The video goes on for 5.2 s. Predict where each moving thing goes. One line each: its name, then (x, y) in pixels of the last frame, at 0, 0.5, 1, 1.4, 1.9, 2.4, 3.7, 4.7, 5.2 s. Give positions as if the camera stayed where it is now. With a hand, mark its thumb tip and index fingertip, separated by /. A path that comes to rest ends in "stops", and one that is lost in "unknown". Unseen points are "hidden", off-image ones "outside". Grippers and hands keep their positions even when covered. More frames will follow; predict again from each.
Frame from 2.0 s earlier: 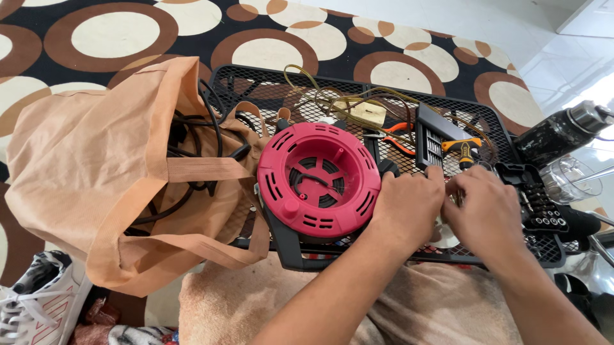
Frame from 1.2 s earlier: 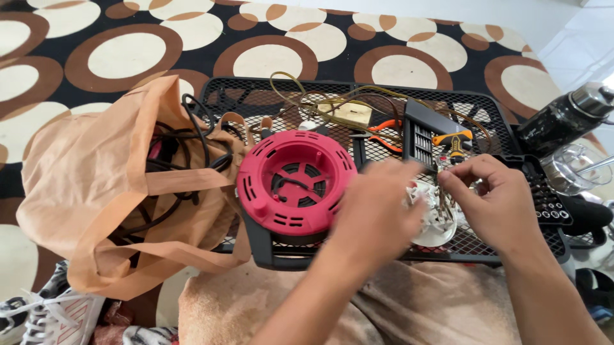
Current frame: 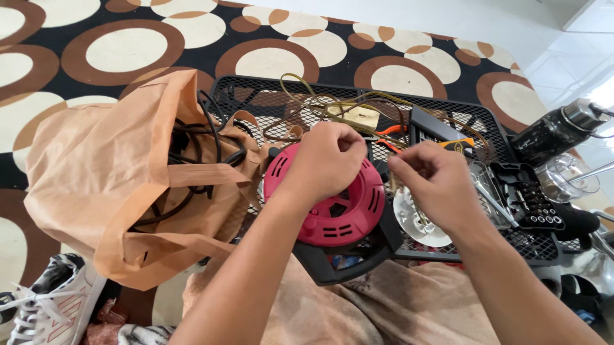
brass contact strip: (393, 179) (374, 175) (369, 171) (360, 162) (360, 169) (365, 165) (337, 119) (340, 116) (317, 124)
left hand: (364, 148)/(363, 151) (374, 176)/(368, 162) (367, 174)/(363, 153) (358, 168)/(361, 150) (359, 172)/(360, 150) (366, 161)/(365, 145) (336, 127)/(333, 104) (342, 129)/(335, 109) (318, 132)/(308, 114)
right hand: (392, 164)/(394, 165) (375, 162)/(374, 165) (374, 167)/(371, 165) (370, 174)/(368, 165) (367, 176)/(368, 167) (372, 176)/(374, 163) (372, 178)/(372, 168) (347, 192)/(338, 169) (333, 191)/(331, 182)

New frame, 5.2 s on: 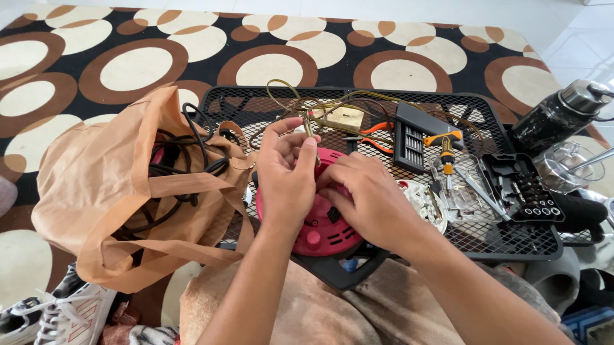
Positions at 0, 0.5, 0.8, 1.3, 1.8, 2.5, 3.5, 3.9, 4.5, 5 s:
brass contact strip: (310, 131) (299, 131) (304, 131) (322, 134) (325, 137) (321, 132) (311, 133) (347, 144) (373, 159) (377, 165)
left hand: (310, 139)/(301, 123) (301, 137)/(287, 121) (305, 139)/(292, 120) (321, 147)/(312, 122) (327, 146)/(317, 123) (317, 139)/(310, 120) (306, 139)/(299, 121) (339, 151)/(327, 133) (368, 159)/(354, 138) (376, 166)/(364, 134)
right hand: (327, 197)/(324, 188) (326, 184)/(332, 162) (334, 189)/(344, 177) (337, 192)/(347, 187) (370, 170)/(380, 165) (344, 195)/(339, 186) (334, 180)/(342, 168) (359, 183)/(361, 167) (385, 186)/(388, 179) (393, 182)/(392, 182)

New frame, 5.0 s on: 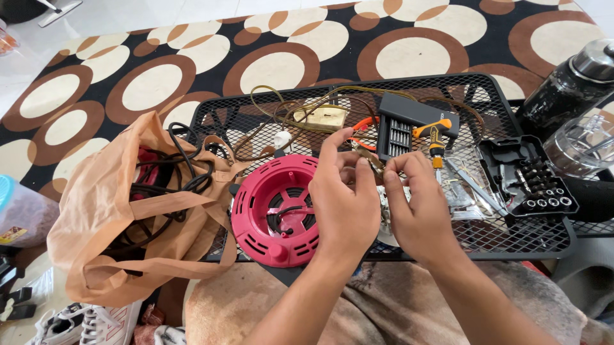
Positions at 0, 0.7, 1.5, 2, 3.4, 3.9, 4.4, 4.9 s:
brass contact strip: (369, 159) (359, 155) (366, 152) (367, 157) (372, 132) (344, 141) (339, 153) (319, 152)
left hand: (366, 161)/(351, 128) (368, 163)/(349, 139) (372, 160)/(353, 139) (371, 163)/(354, 140) (381, 141)/(364, 114) (352, 150)/(332, 126) (344, 158)/(326, 137) (325, 156)/(308, 139)
right hand: (389, 174)/(389, 174) (402, 168)/(404, 168) (390, 181)/(390, 166) (395, 179)/(390, 170) (399, 159)/(396, 147) (367, 160)/(368, 156) (366, 173)/(368, 169) (361, 167)/(355, 165)

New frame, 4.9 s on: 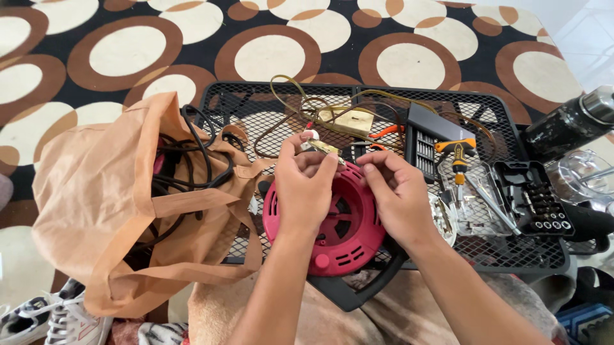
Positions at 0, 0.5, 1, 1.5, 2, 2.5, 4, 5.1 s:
brass contact strip: (325, 149) (310, 152) (301, 156) (319, 151) (340, 146) (340, 146) (335, 146) (331, 136)
left hand: (333, 155)/(314, 135) (315, 157)/(301, 136) (307, 163)/(293, 140) (325, 159)/(313, 136) (347, 153)/(333, 131) (347, 153)/(333, 130) (341, 153)/(328, 129) (337, 137)/(324, 120)
right hand: (366, 169)/(359, 166) (328, 178)/(331, 164) (320, 185)/(324, 170) (337, 180)/(337, 164) (358, 173)/(358, 157) (359, 173)/(360, 154) (369, 161)/(366, 164) (393, 158)/(394, 139)

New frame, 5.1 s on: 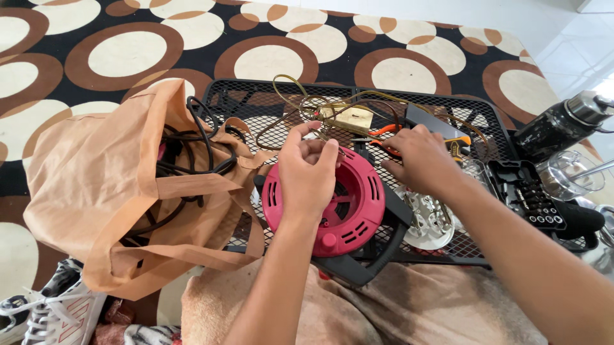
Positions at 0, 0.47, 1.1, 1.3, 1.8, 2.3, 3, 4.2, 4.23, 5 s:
brass contact strip: (327, 141) (327, 140) (315, 140) (325, 167) (329, 178) stops
peach fabric tote bag: (129, 187) (129, 187) (129, 187) (129, 187) (120, 187) (102, 174) (98, 191) (111, 190) stops
black-handled scissors: hidden hidden hidden hidden hidden hidden hidden (233, 115) (233, 112) (322, 97)
left hand: (333, 140)/(321, 124) (332, 141)/(320, 124) (322, 149)/(311, 123) (330, 176)/(322, 150) (222, 249)/(208, 204) (133, 164)/(126, 183) (231, 205)/(238, 198) (222, 81)/(219, 87) (222, 78)/(220, 83) (333, 94)/(313, 104)
right hand: (385, 165)/(386, 147) (423, 152)/(416, 142) (420, 255)/(417, 225) (391, 260)/(390, 237) (397, 261)/(396, 240) (397, 260)/(398, 237) (395, 261)/(396, 239) (395, 261)/(394, 236) (395, 261)/(394, 236) (382, 228)/(380, 189)

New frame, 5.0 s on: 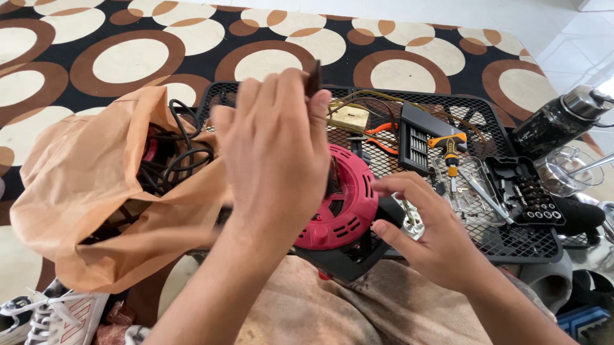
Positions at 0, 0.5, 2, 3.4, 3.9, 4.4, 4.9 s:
brass contact strip: (334, 174) (334, 174) (421, 147) (415, 146) (413, 148) (414, 143) (415, 138)
black-handled scissors: (315, 96) (402, 168) (473, 228) (452, 221) (456, 215) (452, 208) (451, 201)
left hand: (325, 93)/(306, 103) (403, 112)/(395, 123) (404, 140)/(412, 137) (399, 133)/(407, 128) (400, 134)/(409, 127) (397, 131)/(406, 126) (400, 132)/(401, 124)
right hand: (377, 225)/(376, 187) (411, 210)/(400, 168) (491, 265)/(482, 219) (449, 252)/(451, 213) (453, 247)/(457, 208) (451, 240)/(454, 201) (449, 233)/(451, 196)

